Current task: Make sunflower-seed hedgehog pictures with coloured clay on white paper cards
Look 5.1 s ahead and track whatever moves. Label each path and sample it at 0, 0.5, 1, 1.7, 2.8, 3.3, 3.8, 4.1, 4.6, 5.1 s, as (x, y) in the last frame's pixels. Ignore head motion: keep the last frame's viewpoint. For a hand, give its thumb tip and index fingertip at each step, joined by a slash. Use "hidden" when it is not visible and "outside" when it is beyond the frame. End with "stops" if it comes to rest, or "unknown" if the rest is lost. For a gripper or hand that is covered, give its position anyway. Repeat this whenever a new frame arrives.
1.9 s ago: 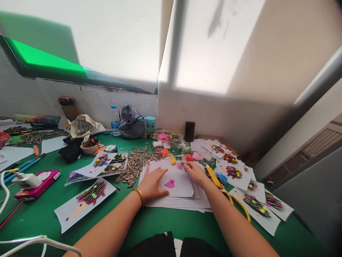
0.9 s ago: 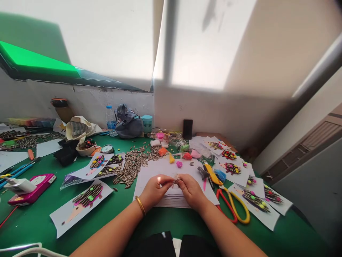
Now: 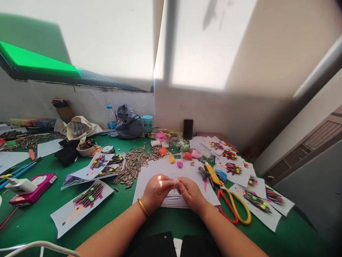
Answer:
small plastic bag of brown clay: (176, 183) (177, 181) (177, 180) (177, 181) (179, 180) (189, 174) stops
left hand: (174, 185)/(176, 184) (172, 182)/(170, 186) (171, 182)/(172, 181) (169, 180)/(172, 179) (169, 179)/(171, 176) (166, 177)/(167, 174) (164, 174)/(166, 173) (162, 172)/(163, 170) (156, 167)/(157, 166) (158, 169)/(158, 168)
right hand: (178, 183)/(178, 191) (180, 181)/(179, 188) (181, 182)/(178, 187) (180, 183)/(180, 189) (182, 180)/(178, 184) (193, 170)/(189, 174) stops

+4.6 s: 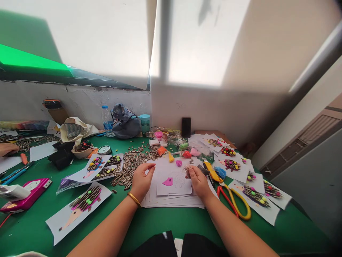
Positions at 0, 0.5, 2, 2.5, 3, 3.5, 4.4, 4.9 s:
left hand: (154, 167)/(155, 166) (156, 169)/(157, 168) (161, 174)/(160, 175) (161, 175)/(161, 173) (160, 174)/(161, 172) (160, 175)/(162, 173) (162, 175)/(161, 175) (160, 174)/(162, 172)

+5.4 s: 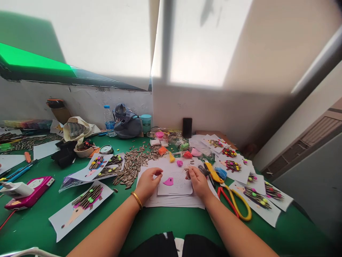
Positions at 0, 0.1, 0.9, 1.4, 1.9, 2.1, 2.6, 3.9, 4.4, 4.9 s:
small plastic bag of brown clay: (188, 174) (188, 174) (188, 174) (188, 174) (188, 174) (187, 174) (188, 174) (176, 182) stops
tiny brown clay ball: (161, 173) (162, 174) (164, 182) (164, 183) (163, 182) (163, 183) (163, 183) hidden hidden hidden
left hand: (161, 175)/(162, 173) (161, 175)/(162, 175) (162, 181)/(164, 181) (163, 183)/(165, 182) (161, 184)/(165, 180) (161, 185)/(165, 183) (162, 185)/(165, 181) (175, 186)/(173, 185) (174, 185)/(174, 186) (171, 187)/(175, 185)
right hand: (190, 169)/(187, 175) (189, 169)/(187, 175) (189, 169)/(188, 176) (189, 169)/(188, 176) (189, 169)/(188, 176) (189, 169)/(187, 175) (189, 169)/(188, 176) (177, 186)/(175, 178) (178, 186)/(176, 181) (178, 187)/(176, 183)

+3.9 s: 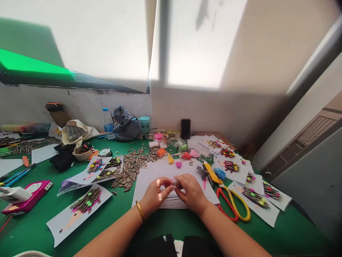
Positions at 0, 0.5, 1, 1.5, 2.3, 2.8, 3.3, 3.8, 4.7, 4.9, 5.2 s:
left hand: (173, 188)/(172, 187) (173, 187)/(173, 188) (170, 189)/(173, 187) (173, 185)/(171, 190) (169, 180)/(166, 186) (174, 190)/(171, 195) (170, 184)/(170, 186) (166, 179)/(166, 183) (164, 177)/(164, 180) (169, 181)/(168, 179) (168, 181)/(167, 182)
right hand: (176, 188)/(174, 180) (177, 188)/(175, 183) (177, 189)/(174, 185) (173, 191)/(174, 187) (170, 192)/(175, 188) (169, 195)/(171, 191) (175, 187)/(173, 191) (172, 200)/(174, 174) (180, 181)/(176, 180) (182, 178)/(179, 178) (185, 176)/(181, 176)

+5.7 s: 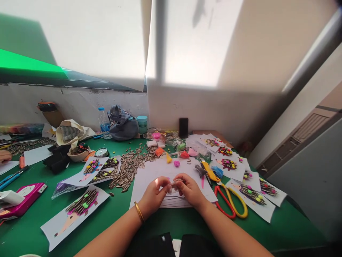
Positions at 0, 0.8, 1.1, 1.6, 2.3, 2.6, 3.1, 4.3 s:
small plastic bag of brown clay: (174, 184) (176, 184) (174, 187) (163, 169) (153, 164) stops
white card with pink clay hedgehog face: (173, 193) (173, 193) (173, 193) (173, 193) (173, 193) (168, 184) (172, 183) (171, 184)
left hand: (170, 185)/(170, 188) (167, 183)/(172, 180) (168, 186)/(175, 184) (154, 169)/(155, 167) (157, 178)/(159, 168) (165, 194)/(168, 174) (168, 191)/(170, 177) (156, 176)/(157, 168)
right hand: (178, 181)/(174, 181) (187, 174)/(176, 178) (177, 183)/(172, 186) (183, 175)/(179, 171) (178, 166)/(178, 161) (180, 165)/(180, 160) (181, 172)/(177, 167) (182, 183)/(178, 182)

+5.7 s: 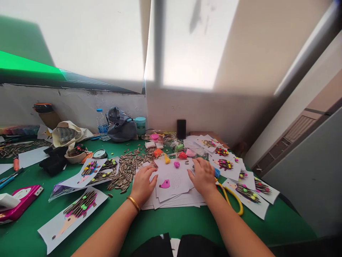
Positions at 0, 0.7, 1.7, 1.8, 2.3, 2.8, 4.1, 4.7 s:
small plastic bag of black clay: (191, 173) (172, 177) (175, 181) (175, 180) (174, 184) (175, 188) (175, 185) (177, 184)
left hand: (156, 175)/(158, 172) (171, 176)/(170, 175) (176, 186)/(172, 179) (175, 187)/(171, 177) (174, 187)/(174, 181) (174, 186)/(175, 183) (171, 184)/(172, 184) (172, 186)/(175, 179)
right hand: (190, 171)/(191, 164) (174, 182)/(171, 175) (177, 184)/(173, 180) (177, 184)/(173, 180) (177, 185)/(175, 188) (177, 188)/(178, 193) (179, 184)/(176, 188) (176, 186)/(174, 182)

